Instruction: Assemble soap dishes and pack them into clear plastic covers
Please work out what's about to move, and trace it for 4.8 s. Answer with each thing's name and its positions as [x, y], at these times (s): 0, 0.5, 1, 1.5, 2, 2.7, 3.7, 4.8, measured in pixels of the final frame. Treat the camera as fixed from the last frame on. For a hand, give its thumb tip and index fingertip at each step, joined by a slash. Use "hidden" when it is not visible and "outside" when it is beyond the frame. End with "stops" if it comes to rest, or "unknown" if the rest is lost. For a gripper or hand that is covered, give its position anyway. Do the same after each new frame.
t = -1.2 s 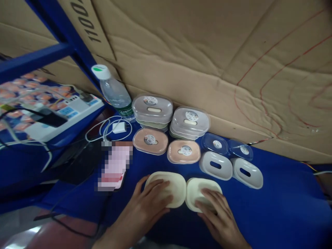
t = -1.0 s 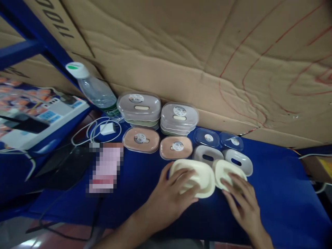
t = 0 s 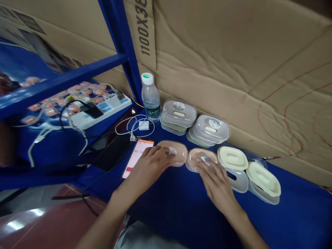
pink slotted soap dish insert: [172, 154] [171, 184] [170, 183] [172, 181] [233, 171] [242, 152] stops
pink slotted soap dish insert: [202, 161] [204, 190] [204, 188] [207, 187] [263, 174] [268, 165] stops
clear cover with sticker: [172, 151] [171, 184] [175, 150] [175, 149] [175, 149] [175, 149] [175, 149] [169, 169]
clear cover with sticker: [203, 160] [205, 184] [204, 158] [204, 158] [204, 158] [204, 158] [204, 158] [197, 177]
cream soap dish tray: hidden hidden hidden [185, 195] [185, 195] [181, 192] [236, 172] [232, 173]
cream soap dish tray: hidden hidden hidden [199, 195] [199, 195] [202, 188] [267, 185] [270, 188]
left hand: [167, 162]/[176, 158] [166, 196]/[182, 177] [177, 159]/[181, 145] [164, 192]/[178, 189] [226, 182]/[231, 177] [173, 200]/[179, 188] [229, 188]/[240, 181] [168, 179]/[173, 166]
right hand: [205, 177]/[194, 165] [207, 193]/[197, 179] [198, 200]/[201, 184] [205, 201]/[200, 188] [262, 185]/[258, 173] [206, 212]/[206, 195] [269, 203]/[276, 192] [193, 193]/[190, 175]

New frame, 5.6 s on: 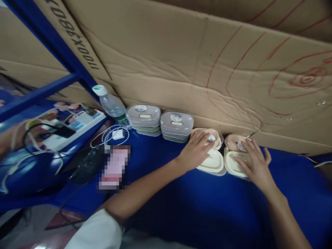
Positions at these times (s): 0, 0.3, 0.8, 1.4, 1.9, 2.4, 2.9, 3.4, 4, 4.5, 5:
clear cover with sticker: [241, 145] [236, 142] stops
clear cover with sticker: [143, 111] [143, 111] [143, 112] [137, 110] [148, 161] [153, 162] [153, 162] [153, 162] [153, 162] [153, 162] [146, 165]
clear cover with sticker: [176, 119] [176, 119] [176, 121] [180, 119] [168, 169] [169, 163] [169, 163] [169, 163] [169, 163] [169, 163] [175, 162]
gray slotted soap dish insert: [144, 116] [144, 116] [144, 116] [144, 116] [144, 116] [145, 115] [145, 114] [153, 177] [153, 193] stops
gray slotted soap dish insert: [176, 124] [176, 124] [176, 124] [176, 124] [176, 124] [176, 123] [178, 125] [173, 121] [189, 194] [182, 192] [182, 192]
left hand: [208, 152]/[214, 141] [190, 165]/[194, 153] [141, 124]/[142, 108] [134, 128]/[132, 108] [143, 174]/[149, 161] [144, 125]/[149, 117] [143, 123]/[149, 118] [143, 193]/[153, 184] [143, 206]/[153, 197] [151, 202]/[151, 167] [150, 185]/[147, 164]
right hand: [235, 157]/[240, 143] [227, 162]/[230, 146] [178, 137]/[178, 118] [183, 136]/[180, 117] [171, 186]/[166, 175] [172, 133]/[170, 126] [171, 132]/[171, 131] [170, 133]/[168, 131] [187, 212]/[182, 205] [182, 192]/[178, 173] [179, 188]/[179, 167]

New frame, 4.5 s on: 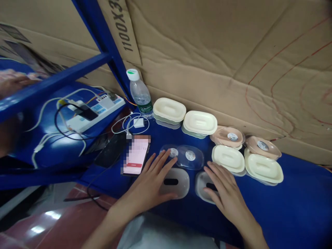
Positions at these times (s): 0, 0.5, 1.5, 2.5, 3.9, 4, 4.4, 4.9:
clear cover with sticker: [173, 154] [165, 155] [170, 158] [171, 153] [192, 163] [198, 163] [197, 165] [194, 167]
clear cover with sticker: [190, 156] [196, 156] [197, 152] [193, 146] [267, 144] [265, 145] [247, 142] hidden
gray slotted soap dish insert: [172, 183] [172, 183] [173, 186] [173, 171] [193, 171] [202, 172] [207, 180] [207, 180]
gray slotted soap dish insert: [210, 187] [210, 187] [207, 181] [198, 163] [269, 149] [262, 149] [245, 147] [230, 141]
left hand: [173, 191]/[176, 159] [171, 175]/[169, 155] [170, 181]/[176, 154] [169, 170]/[175, 152] [184, 172]/[187, 155] [187, 171]/[188, 152] [197, 160]/[196, 146] [184, 134]/[185, 123]
right hand: [206, 187]/[204, 169] [200, 183]/[202, 162] [204, 178]/[194, 149] [197, 158]/[195, 135] [265, 144]/[288, 138] [258, 147]/[282, 139] [242, 145]/[256, 130] [200, 130]/[198, 115]

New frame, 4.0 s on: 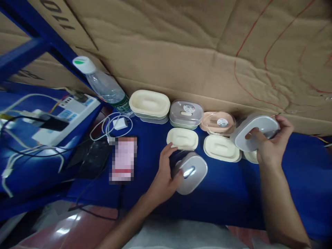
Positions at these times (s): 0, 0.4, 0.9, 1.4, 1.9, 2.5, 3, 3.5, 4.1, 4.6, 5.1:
clear cover with sticker: [186, 163] [182, 167] [177, 173] stops
clear cover with sticker: [259, 127] [239, 128] hidden hidden hidden hidden hidden hidden hidden hidden hidden
gray slotted soap dish insert: [190, 173] [194, 184] stops
gray slotted soap dish insert: [256, 133] [237, 135] [217, 149] stops
cream soap dish tray: [149, 103] [149, 103] [149, 103] [150, 109] [159, 150] [152, 159] [152, 159] [151, 166] [151, 172] stops
clear cover with sticker: [187, 110] [187, 110] [185, 109] hidden hidden [172, 159] stops
gray slotted soap dish insert: [186, 113] [186, 113] [186, 113] [186, 113] [186, 113] [177, 130] [182, 132] [186, 124] [184, 147] [185, 132] [192, 129]
green slotted soap dish insert: hidden hidden hidden hidden [144, 106] [152, 107] [148, 124] [147, 138] [155, 138] [158, 136] [158, 139]
clear cover with sticker: hidden hidden hidden hidden [143, 101] [148, 102] [141, 107] [154, 163] [164, 169] stops
cream soap dish tray: hidden hidden hidden hidden hidden hidden [148, 126] [155, 134] stops
cream soap dish tray: hidden hidden hidden hidden hidden [175, 130] [181, 132] [184, 126] [185, 129] [186, 132] [193, 131]
left hand: [179, 169]/[177, 149] [188, 155]/[186, 140] [170, 130]/[168, 118] [148, 123]/[153, 120] [160, 163]/[165, 157] [151, 117]/[153, 103] [144, 123]/[145, 108] [163, 162]/[171, 152] [152, 138]/[149, 123] [155, 135]/[156, 129] [154, 139]/[156, 129]
right hand: [252, 130]/[276, 118] [235, 132]/[249, 113] [188, 122]/[184, 105] [198, 111]/[191, 101] [181, 142]/[176, 132] [182, 131]/[179, 126] [186, 128]/[186, 122] [192, 122]/[187, 115] [194, 134]/[179, 129] [196, 122]/[182, 114] [201, 118]/[190, 112]

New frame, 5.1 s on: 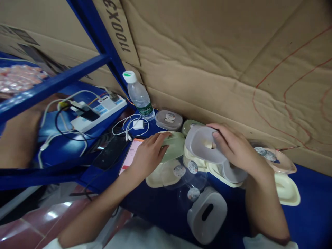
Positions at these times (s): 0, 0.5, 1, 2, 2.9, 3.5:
gray slotted soap dish insert: [207, 145] [205, 184] stops
green slotted soap dish insert: [171, 147] [166, 159] [161, 163] stops
cream soap dish tray: [207, 147] [196, 149] stops
gray slotted soap dish insert: [169, 120] [169, 120] [169, 120] [169, 125] [171, 127] [182, 132]
green slotted soap dish insert: [192, 127] [192, 127] [192, 127] hidden [198, 132] [209, 135]
clear cover with sticker: [193, 127] [193, 127] [196, 128] hidden hidden [200, 122]
cream soap dish tray: hidden hidden hidden hidden [174, 137] [187, 139]
cream soap dish tray: hidden hidden hidden hidden [193, 140] [203, 143]
left hand: [166, 146]/[170, 136] [170, 152]/[170, 147] [166, 128]/[172, 115] [168, 129]/[169, 129] [171, 132]/[173, 127] [180, 136]/[179, 130]
right hand: [215, 136]/[205, 128] [204, 134]/[196, 129] [199, 140]/[200, 123] unknown

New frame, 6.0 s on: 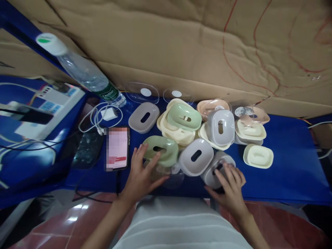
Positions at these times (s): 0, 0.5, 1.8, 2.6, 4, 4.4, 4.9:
gray slotted soap dish insert: [219, 170] [237, 169] [233, 182] stops
cream soap dish tray: [162, 169] [164, 172] [160, 167] [164, 178] [173, 195] [172, 182] [171, 180]
gray slotted soap dish insert: [196, 157] [196, 157] [196, 157] [196, 157] [169, 191] [169, 190] [168, 188]
green slotted soap dish insert: [160, 150] [151, 154] [141, 167] stops
left hand: [164, 172]/[161, 154] [164, 176]/[157, 159] [115, 179]/[113, 166] [157, 197]/[152, 189] [161, 203]/[160, 182] [160, 200]/[160, 186] [159, 199]/[158, 184]
right hand: [211, 184]/[211, 171] [223, 179]/[231, 168] [188, 189]/[187, 182] [168, 190]/[163, 183] [175, 203]/[168, 199] [185, 195]/[181, 184] [198, 178]/[198, 167]

